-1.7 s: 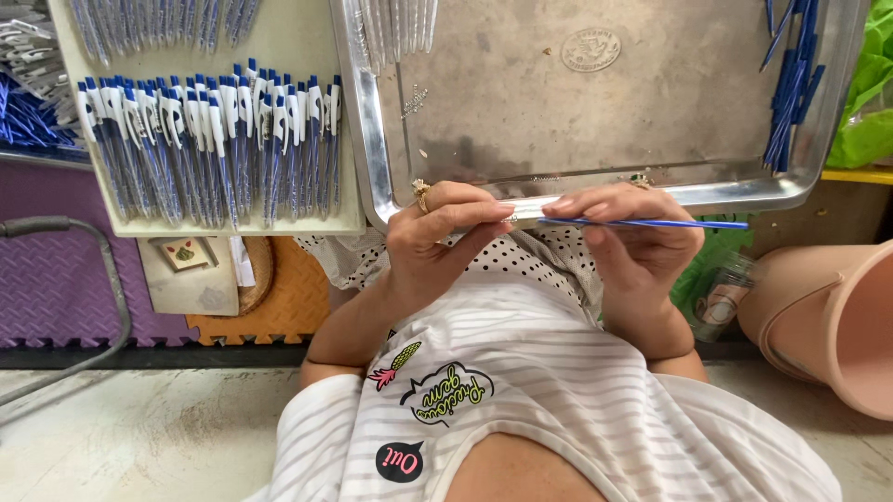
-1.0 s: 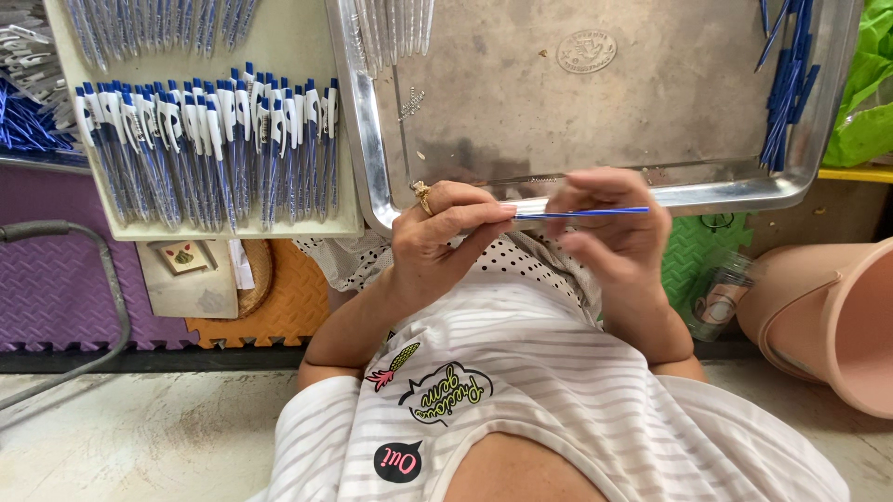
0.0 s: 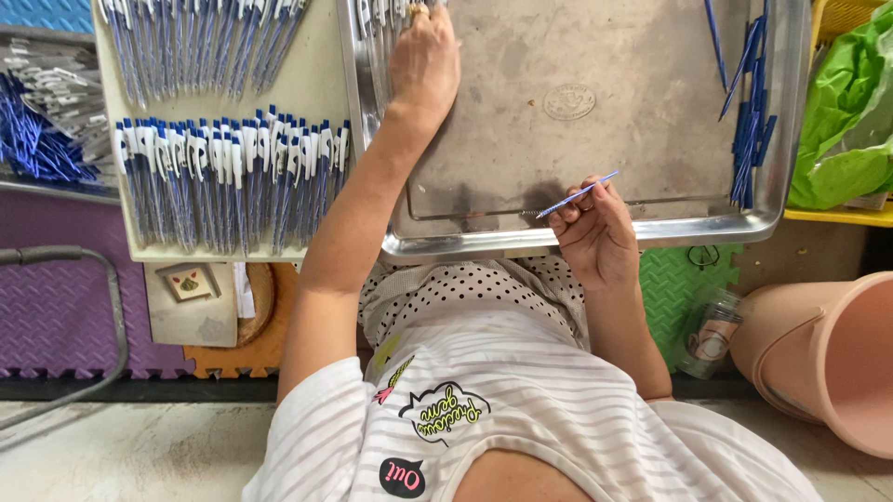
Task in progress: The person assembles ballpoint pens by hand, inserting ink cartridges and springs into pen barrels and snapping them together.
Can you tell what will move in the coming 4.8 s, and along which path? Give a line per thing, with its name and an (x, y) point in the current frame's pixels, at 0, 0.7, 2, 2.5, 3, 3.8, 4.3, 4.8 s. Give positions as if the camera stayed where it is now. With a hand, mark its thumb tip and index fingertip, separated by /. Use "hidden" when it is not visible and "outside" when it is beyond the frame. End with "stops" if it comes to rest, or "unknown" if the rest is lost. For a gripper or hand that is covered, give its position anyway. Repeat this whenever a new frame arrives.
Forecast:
thin blue ink cartridge: (580, 194) (603, 186) hidden hidden hidden hidden hidden hidden
clear pen barrel with white clip: hidden (491, 186) (499, 226) (484, 229) (481, 234) (491, 249) (503, 261) (511, 258)
blue pen plunger: hidden hidden hidden hidden hidden (652, 202) (580, 206) (580, 206)
left hand: (452, 43)/(437, 6) (483, 215)/(494, 180) (494, 252)/(498, 217) (482, 251)/(484, 221) (479, 253)/(482, 225) (489, 268)/(492, 239) (499, 277)/(506, 248) (508, 274)/(513, 244)
right hand: (595, 189)/(589, 187) (632, 180)/(618, 171) (535, 215)/(524, 183) unknown

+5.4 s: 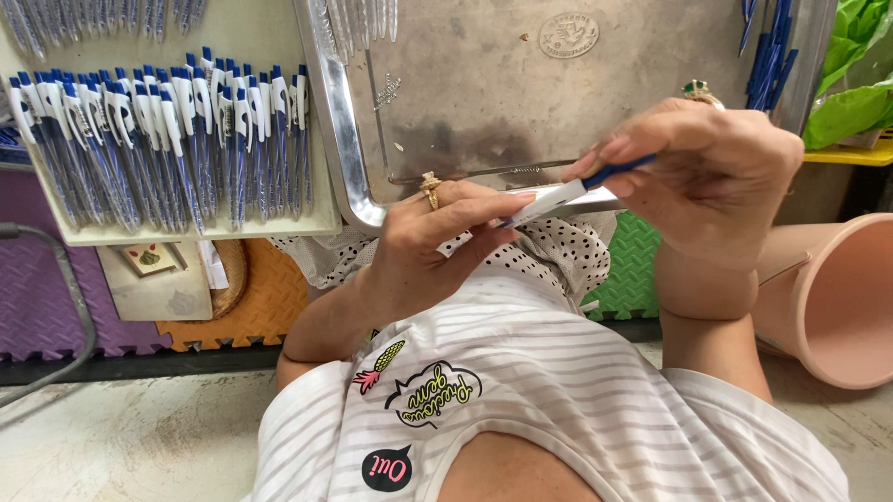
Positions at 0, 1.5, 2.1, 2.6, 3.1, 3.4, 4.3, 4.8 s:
clear pen barrel with white clip: (513, 219) (536, 196) (528, 191) (541, 193) (542, 189) (532, 178) (532, 182) (510, 155)
blue pen plunger: (617, 169) (612, 129) (601, 121) (631, 116) (621, 110) (594, 111) (596, 137) (556, 95)
left hand: (513, 229)/(522, 200) (521, 228)/(535, 175) (517, 226)/(526, 171) (532, 225)/(546, 167) (533, 220)/(544, 162) (525, 213)/(528, 158) (527, 199)/(526, 163) (499, 177)/(496, 140)
right hand: (596, 169)/(610, 154) (634, 85)/(494, 89) (632, 91)/(595, 99) (659, 94)/(619, 101) (636, 99)/(608, 98) (603, 166)/(587, 88) (625, 114)/(483, 77) (488, 167)/(506, 44)

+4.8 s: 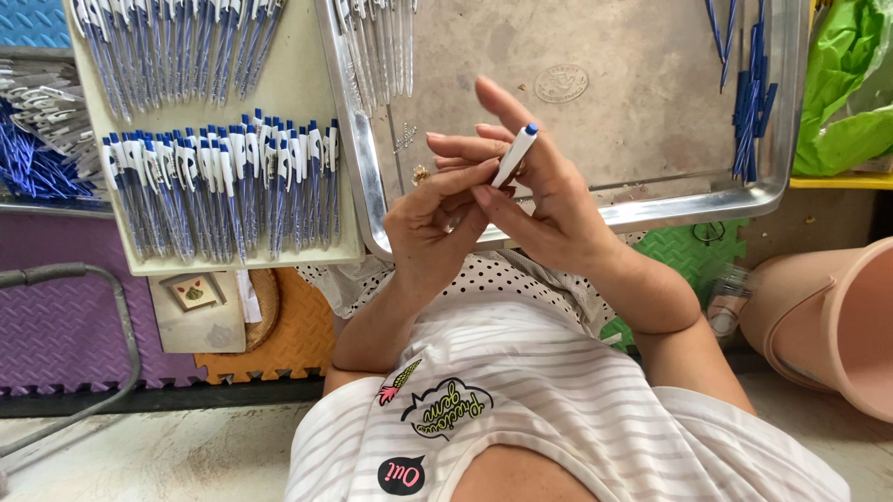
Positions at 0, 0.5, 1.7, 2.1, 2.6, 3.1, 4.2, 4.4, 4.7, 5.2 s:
clear pen barrel with white clip: (500, 181) (504, 178) (273, 15) (277, 35) (273, 59) stops
thin blue ink cartridge: hidden hidden hidden hidden hidden hidden hidden hidden (695, 5) (453, 186)
left hand: (493, 201)/(487, 169) (502, 193)/(500, 162) (286, 20)/(266, 18) (272, 37)/(261, 38) (277, 28)/(260, 22) (304, 44)/(293, 44) (428, 180)/(426, 173) (426, 176)/(425, 168) (425, 181)/(425, 169) (428, 191)/(428, 181)
right hand: (477, 189)/(484, 92) (491, 186)/(493, 95) (614, 160)/(617, 138) (609, 160)/(608, 141) (607, 160)/(605, 143) (603, 159)/(601, 143) (711, 26)/(714, 27) (717, 18)/(696, 23) (699, 30)/(698, 27) (446, 198)/(442, 188)

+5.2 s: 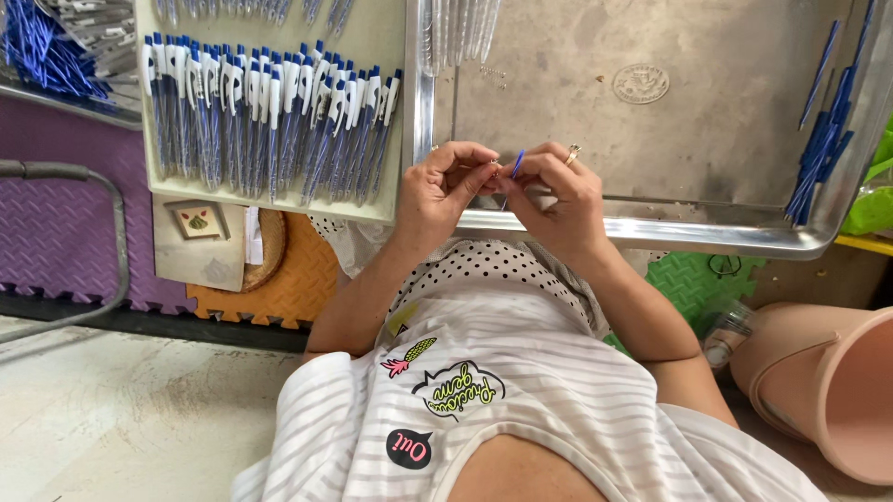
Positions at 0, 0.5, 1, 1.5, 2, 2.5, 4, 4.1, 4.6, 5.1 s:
thin blue ink cartridge: (516, 169) (518, 150) (557, 137) (597, 170) (563, 167) (616, 162) (653, 165) (644, 169) hidden hidden
small metal spring: (495, 165) (472, 165) (449, 165) (503, 199) (517, 180) (582, 182) hidden hidden hidden hidden
clear pen barrel with white clip: hidden hidden hidden hidden hidden hidden (535, 215) (535, 213) (527, 207) (501, 204)
left hand: (490, 168)/(491, 158) (489, 169)/(491, 159) (460, 170)/(461, 153) (510, 207)/(496, 172) (514, 185)/(520, 168) outside (528, 227)/(543, 205) (528, 226)/(543, 204) (522, 221)/(530, 200) (502, 215)/(504, 192)
right hand: (505, 180)/(505, 169) (506, 166)/(511, 155) (547, 141)/(550, 129) (592, 175)/(592, 161) (557, 173)/(549, 165) (625, 158)/(622, 150) (658, 161)/(648, 151) (633, 170)/(627, 160) (570, 204)/(560, 156) (823, 119)/(838, 107)

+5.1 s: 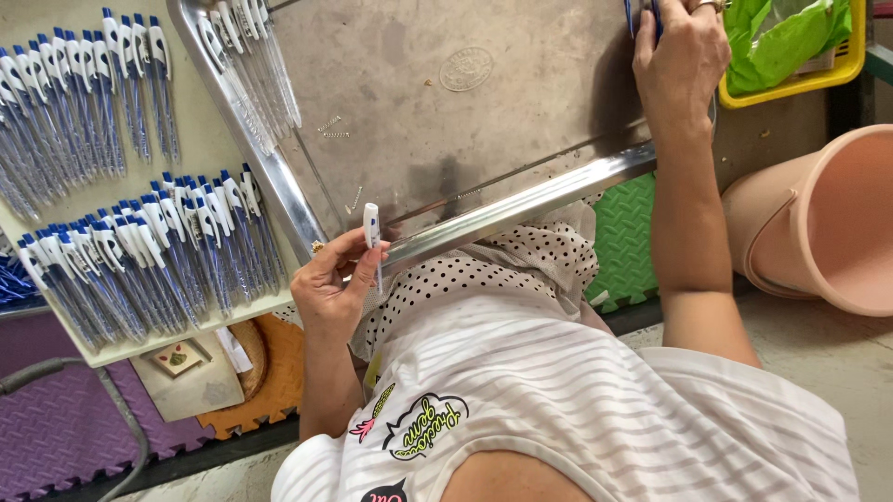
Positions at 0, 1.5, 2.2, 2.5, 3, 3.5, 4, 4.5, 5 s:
clear pen barrel with white clip: (374, 244) (424, 271) (421, 269) (416, 261) (404, 257) (405, 255) (407, 260) (414, 256) (410, 252)
blue pen plunger: hidden (480, 200) (449, 193) (441, 201) (455, 179) (456, 183) (464, 186) (476, 173) (468, 166)
left hand: (379, 254)/(372, 231) (432, 277)/(428, 254) (428, 280)/(431, 252) (424, 274)/(427, 244) (428, 278)/(418, 229) (429, 275)/(422, 226) (439, 276)/(427, 226) (436, 275)/(430, 224) (438, 268)/(431, 215)
right hand: (646, 19)/(653, 3) (494, 183)/(492, 164) (454, 194)/(447, 177) (446, 208)/(436, 190) (461, 167)/(451, 162) (451, 179)/(450, 171) (456, 193)/(441, 178) (479, 169)/(474, 154) (463, 168)/(468, 151)

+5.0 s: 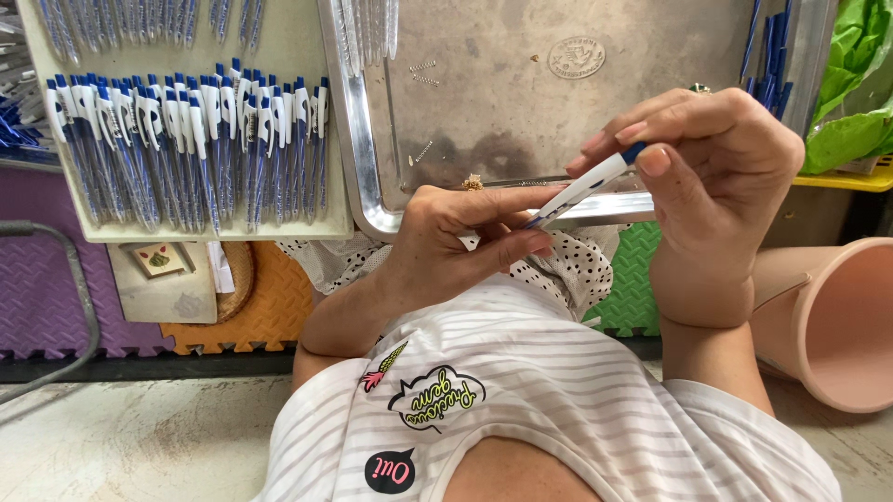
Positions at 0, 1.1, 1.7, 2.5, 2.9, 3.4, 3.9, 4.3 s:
clear pen barrel with white clip: (539, 220) (520, 175) (514, 184) outside outside outside outside outside
blue pen plunger: (633, 152) (578, 117) (575, 129) hidden hidden hidden hidden outside
left hand: (544, 246)/(558, 191) (508, 186)/(515, 157) (512, 192)/(519, 160) outside outside outside (434, 157)/(421, 148) (432, 168)/(423, 166)
right hand: (648, 151)/(642, 136) (501, 195)/(502, 124) (585, 133)/(490, 105) (631, 162)/(644, 83) (653, 160)/(661, 92) (665, 168)/(674, 109) (847, 149)/(890, 109) (768, 13)/outside

